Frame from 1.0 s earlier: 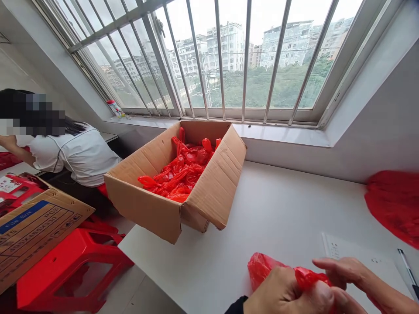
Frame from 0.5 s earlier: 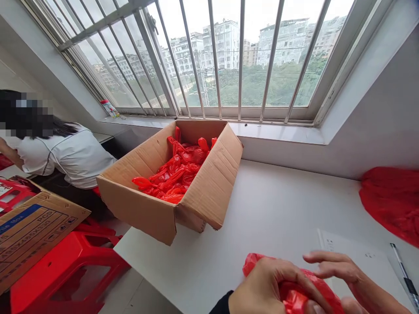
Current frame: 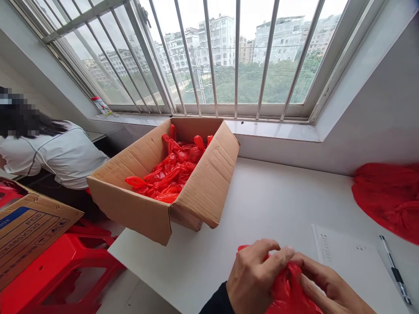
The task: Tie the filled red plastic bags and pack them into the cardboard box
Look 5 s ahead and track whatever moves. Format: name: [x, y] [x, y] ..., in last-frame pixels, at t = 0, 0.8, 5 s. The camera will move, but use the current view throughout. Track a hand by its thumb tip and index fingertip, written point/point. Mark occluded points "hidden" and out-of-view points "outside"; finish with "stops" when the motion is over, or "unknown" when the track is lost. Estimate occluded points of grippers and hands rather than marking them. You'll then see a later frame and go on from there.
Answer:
filled red plastic bag: [285, 286] [276, 271] hidden
left hand: [289, 268]/[295, 251] [279, 280]/[288, 257] unknown

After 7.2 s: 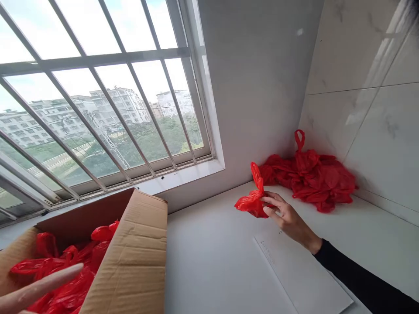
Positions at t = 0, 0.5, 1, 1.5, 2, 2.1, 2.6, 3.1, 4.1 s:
filled red plastic bag: [253, 201] [251, 293] [245, 287] [244, 286] [249, 289] [251, 292] [254, 290] [258, 307] [262, 313]
right hand: [266, 207]/[258, 199] outside/[252, 295] outside outside outside outside [283, 305]/[276, 290] [264, 289]/[265, 293] [275, 291]/[271, 292]

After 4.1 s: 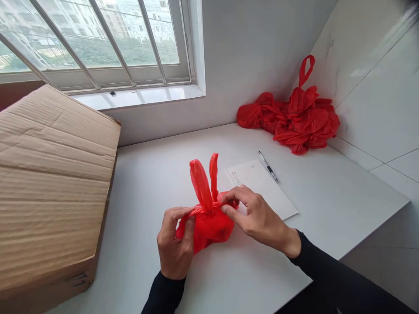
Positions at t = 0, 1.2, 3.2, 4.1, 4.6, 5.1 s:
filled red plastic bag: [208, 223] [212, 220] [211, 215] [209, 224] stops
left hand: [191, 216]/[194, 212] [176, 219]/[174, 217] unknown
right hand: [226, 206]/[222, 207] [253, 197]/[258, 205] [234, 238]/[215, 231] [227, 229]/[220, 215] [231, 215]/[225, 207] [231, 214]/[224, 208]

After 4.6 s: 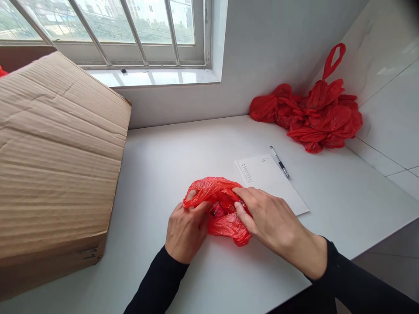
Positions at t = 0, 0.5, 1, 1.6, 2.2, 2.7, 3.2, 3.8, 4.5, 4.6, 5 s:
filled red plastic bag: [219, 209] [219, 210] [221, 212] [218, 212] [218, 211] [213, 207] [210, 209] [215, 206] [217, 205] [220, 204] [221, 204]
left hand: [201, 212]/[214, 206] [198, 212]/[212, 204] [200, 213]/[215, 202] [196, 206]/[203, 204] [201, 202]/[202, 193] [188, 208]/[199, 193] [186, 211]/[199, 194] [192, 206]/[197, 209] [201, 206]/[205, 201] [206, 213]/[219, 196] [208, 213]/[220, 196]
right hand: [241, 204]/[234, 196] [241, 203]/[234, 198] [242, 198]/[233, 195] [238, 208]/[231, 208] [241, 211]/[240, 216] [230, 209]/[222, 198] [219, 199]/[223, 206] [227, 211]/[229, 217] [230, 204]/[231, 206] [234, 203]/[232, 202] [243, 207]/[237, 198]

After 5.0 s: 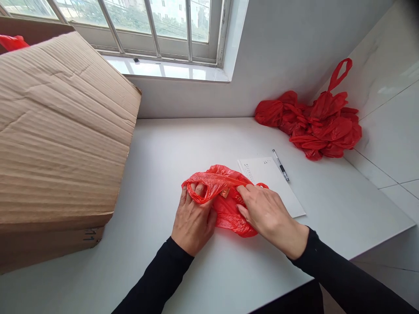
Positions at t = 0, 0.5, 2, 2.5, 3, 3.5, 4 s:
filled red plastic bag: [223, 199] [223, 199] hidden hidden [220, 189] [225, 196] [220, 196]
left hand: [209, 207]/[222, 191] [207, 203]/[213, 180] unknown
right hand: [244, 203]/[238, 195] [238, 196]/[237, 198] unknown

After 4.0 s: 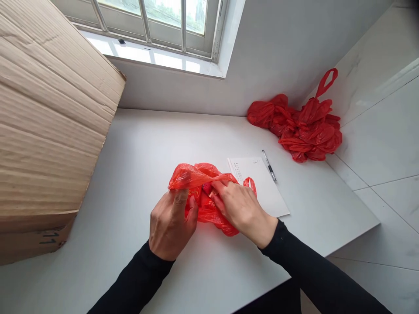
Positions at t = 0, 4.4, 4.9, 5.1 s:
filled red plastic bag: [206, 195] [201, 184] [198, 185] [202, 185]
right hand: [218, 193]/[217, 197] [205, 180]/[208, 186] [209, 180]/[204, 180] [217, 174]/[213, 172]

